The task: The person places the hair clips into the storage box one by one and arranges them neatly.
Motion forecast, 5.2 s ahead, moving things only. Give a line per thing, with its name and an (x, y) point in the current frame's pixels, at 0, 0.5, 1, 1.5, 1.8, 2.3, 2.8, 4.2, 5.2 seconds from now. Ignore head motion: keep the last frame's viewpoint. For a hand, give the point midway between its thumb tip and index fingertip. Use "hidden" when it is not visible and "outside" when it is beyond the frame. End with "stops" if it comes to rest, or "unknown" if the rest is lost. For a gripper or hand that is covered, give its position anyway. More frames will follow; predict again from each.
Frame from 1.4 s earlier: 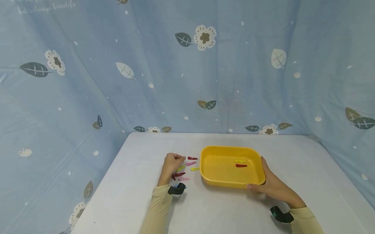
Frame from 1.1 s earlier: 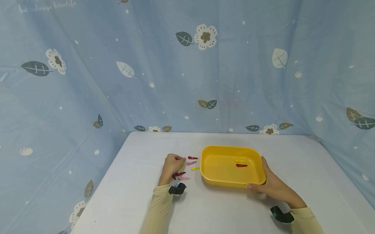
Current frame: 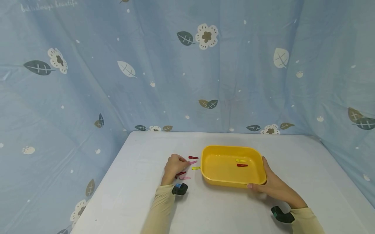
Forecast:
pink hair clip: (192, 162) (192, 162) (192, 162) (191, 160) (190, 157) (190, 156) (191, 154) (197, 153) (215, 155)
left hand: (187, 165) (187, 167) (187, 166) (187, 164) (186, 162) (186, 158) (186, 156) (193, 154) (210, 157)

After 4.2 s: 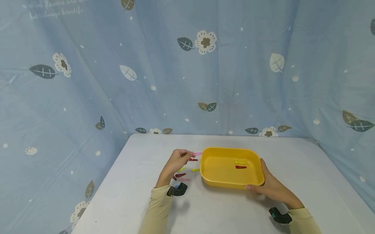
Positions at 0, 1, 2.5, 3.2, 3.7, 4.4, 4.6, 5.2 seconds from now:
pink hair clip: (196, 154) (214, 156) (234, 161) (240, 164) (241, 168) (241, 170) stops
left hand: (193, 156) (210, 158) (230, 164) (235, 167) (237, 170) (236, 172) stops

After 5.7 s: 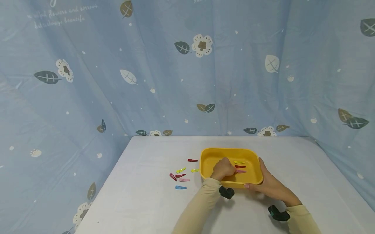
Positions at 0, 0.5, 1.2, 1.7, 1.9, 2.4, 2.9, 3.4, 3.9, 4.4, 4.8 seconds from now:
left hand: (233, 174) (233, 175) (234, 175) (233, 175) (233, 174) (232, 162) (212, 151) (193, 149) (181, 152) (177, 156) (176, 159)

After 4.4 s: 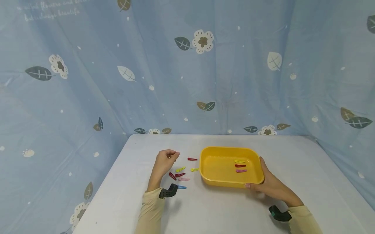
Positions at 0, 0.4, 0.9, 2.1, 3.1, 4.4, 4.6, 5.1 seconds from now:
left hand: (177, 155) (175, 159) (175, 163) (173, 171) (175, 174) (175, 170) stops

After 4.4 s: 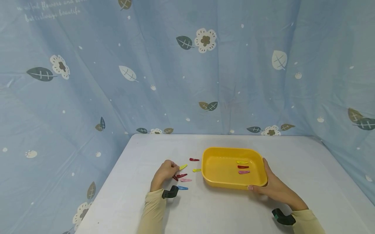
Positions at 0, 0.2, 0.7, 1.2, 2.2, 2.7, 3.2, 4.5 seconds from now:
yellow hair clip: (182, 168) (183, 168) (184, 165) (185, 163) (196, 159) (209, 160) (218, 160) (237, 164)
left hand: (177, 171) (177, 170) (178, 168) (179, 167) (190, 162) (202, 163) (212, 162) (232, 167)

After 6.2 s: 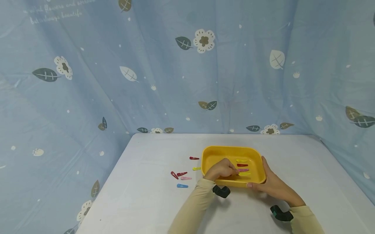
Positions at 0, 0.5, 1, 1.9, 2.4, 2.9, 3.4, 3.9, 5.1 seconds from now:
left hand: (238, 177) (237, 178) (236, 177) (237, 178) (237, 178) (237, 178) (237, 177) (236, 167) (185, 150)

